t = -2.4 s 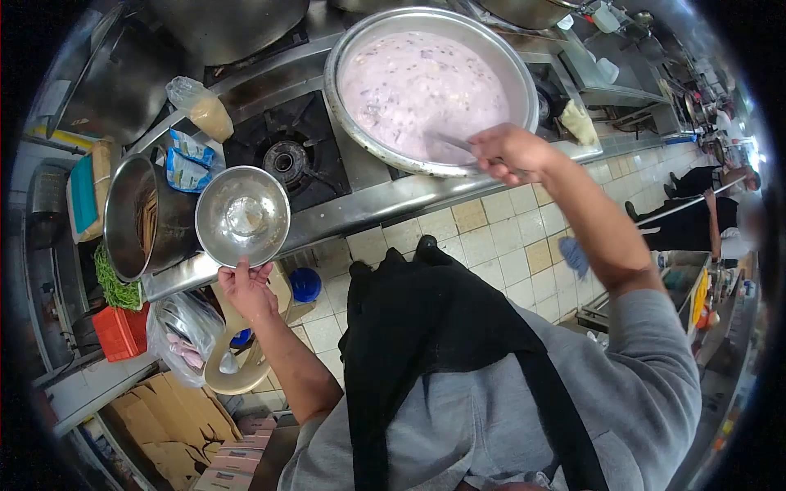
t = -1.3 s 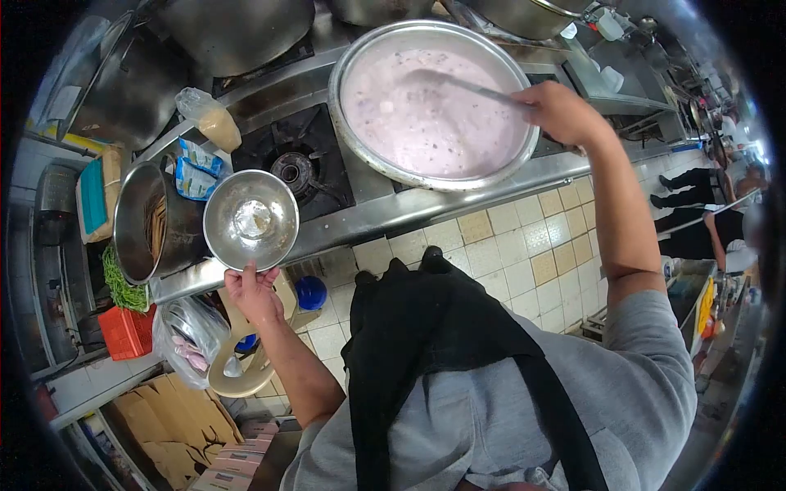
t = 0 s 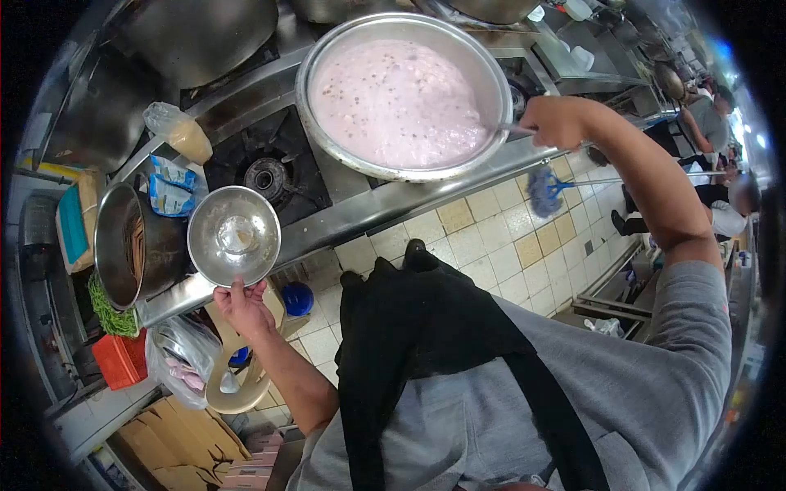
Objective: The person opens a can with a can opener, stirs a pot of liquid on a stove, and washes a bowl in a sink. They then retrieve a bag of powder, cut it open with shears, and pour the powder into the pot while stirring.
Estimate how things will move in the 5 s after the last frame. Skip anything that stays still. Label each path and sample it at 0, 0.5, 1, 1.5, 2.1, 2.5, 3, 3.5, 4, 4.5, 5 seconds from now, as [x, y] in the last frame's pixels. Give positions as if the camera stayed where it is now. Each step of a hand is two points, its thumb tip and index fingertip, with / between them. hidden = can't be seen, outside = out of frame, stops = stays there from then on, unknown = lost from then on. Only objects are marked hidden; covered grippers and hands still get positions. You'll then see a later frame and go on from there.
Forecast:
small steel bowl: [233, 236] [229, 240] [234, 227] [237, 235] [241, 220] [237, 228] [240, 220] [244, 221] [243, 226] [237, 233] [236, 228]
long metal ladle: [510, 126] [411, 134] [459, 76] [423, 122] [457, 108] [434, 152] [489, 84] [447, 83] [508, 106] [434, 161] [457, 86]
left hand: [235, 277]/[231, 280] [231, 279]/[228, 286] [234, 268]/[231, 276] [237, 275]/[233, 281] [238, 263]/[235, 269] [238, 269]/[234, 274] [239, 261]/[234, 268] [242, 262]/[238, 270] [240, 266]/[238, 274] stops
right hand: [541, 140]/[542, 139] [430, 145]/[421, 140] [488, 108]/[485, 89] [445, 134]/[431, 123] [486, 134]/[478, 116] [460, 161]/[444, 156] [542, 140]/[530, 118] [497, 118]/[485, 97] [536, 120]/[530, 117] [458, 166]/[444, 162] [493, 130]/[483, 114]

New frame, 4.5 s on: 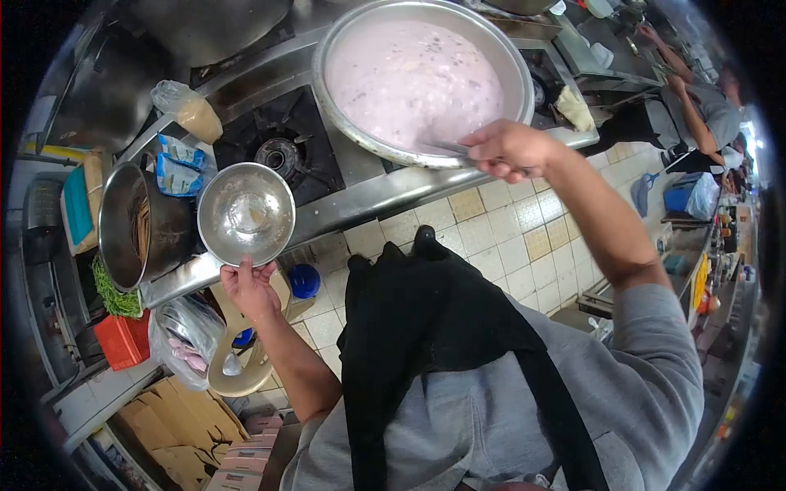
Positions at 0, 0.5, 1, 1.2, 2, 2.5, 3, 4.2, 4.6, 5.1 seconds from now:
small steel bowl: [246, 215] [245, 210] [247, 210] [251, 212] [255, 210] [258, 199] [280, 193] [269, 210] stops
long metal ladle: [454, 149] [481, 73] [467, 77] [451, 93] [473, 112] [482, 114] [501, 73] [545, 112] [503, 107] [465, 146]
left hand: [243, 255]/[240, 262] [243, 251]/[240, 258] [245, 253]/[242, 258] [249, 254]/[245, 261] [253, 252]/[249, 257] [255, 242]/[250, 247] [270, 235]/[265, 242] [264, 253]/[260, 258] stops
right hand: [479, 155]/[464, 150] [516, 121]/[506, 104] [477, 94]/[470, 86] [471, 105]/[460, 98] [487, 128]/[481, 120] [533, 156]/[514, 138] [545, 126]/[541, 101] [571, 126]/[567, 122] [567, 155]/[549, 143] [520, 170]/[502, 162]

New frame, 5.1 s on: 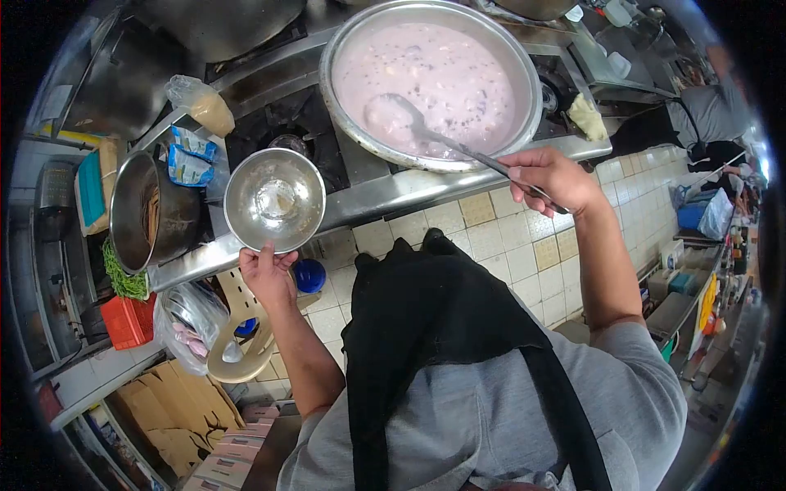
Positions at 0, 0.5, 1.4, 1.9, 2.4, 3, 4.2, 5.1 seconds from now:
small steel bowl: [275, 201] [277, 197] [271, 206] [274, 196] [275, 201] [279, 189] [290, 190] [283, 190]
long metal ladle: [464, 150] [510, 107] [449, 135] [489, 94] [462, 83] [524, 93] [442, 131] [469, 123]
left hand: [265, 240]/[262, 247] [269, 238]/[264, 244] [265, 247]/[258, 252] [265, 239]/[260, 244] [267, 243]/[262, 248] [268, 231]/[263, 236] [278, 226]/[273, 235] [271, 230]/[267, 238]
right hand: [519, 177]/[502, 168] [543, 156]/[526, 140] [491, 158]/[474, 153] [524, 142]/[511, 127] [479, 105]/[473, 88] [556, 136]/[548, 122] [496, 162]/[479, 143] [532, 148]/[517, 136]

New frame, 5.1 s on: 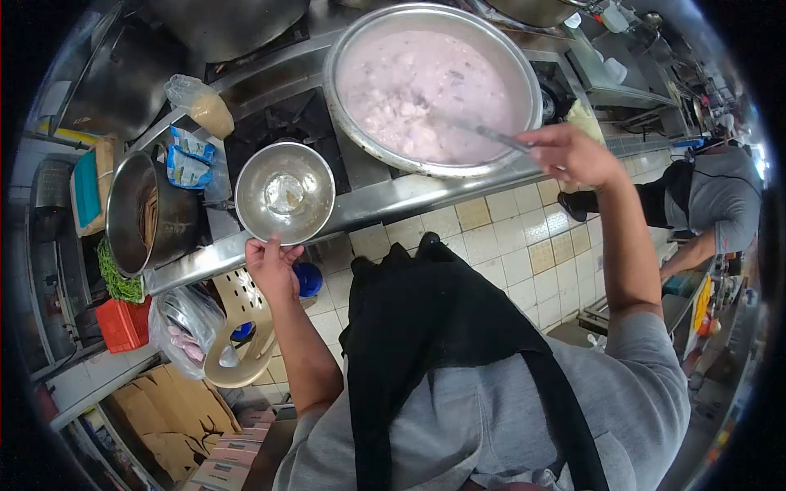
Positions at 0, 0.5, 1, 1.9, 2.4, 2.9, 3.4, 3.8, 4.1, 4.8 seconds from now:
small steel bowl: [285, 194] [288, 205] [287, 199] [282, 193] [281, 195] [265, 233] [264, 229] [348, 230] [446, 237] [611, 153]
long metal ladle: [481, 131] [492, 59] [511, 143] [487, 115] [470, 117] [524, 119] stops
left hand: [273, 233]/[269, 242] [277, 243]/[273, 251] [272, 236]/[268, 239] [269, 232]/[265, 239] [270, 235]/[264, 244] [260, 273]/[258, 281] [256, 267]/[252, 274] [322, 258]/[314, 263] [412, 257]/[406, 256] [597, 158]/[592, 158]
right hand: [535, 155]/[519, 143] [528, 80]/[521, 75] [538, 167]/[548, 162] [537, 160]/[530, 135] [481, 106]/[486, 76] [417, 95]/[427, 69] [425, 87]/[437, 60] [640, 212]/[526, 83] [672, 400]/[688, 303] [700, 208]/[699, 186]

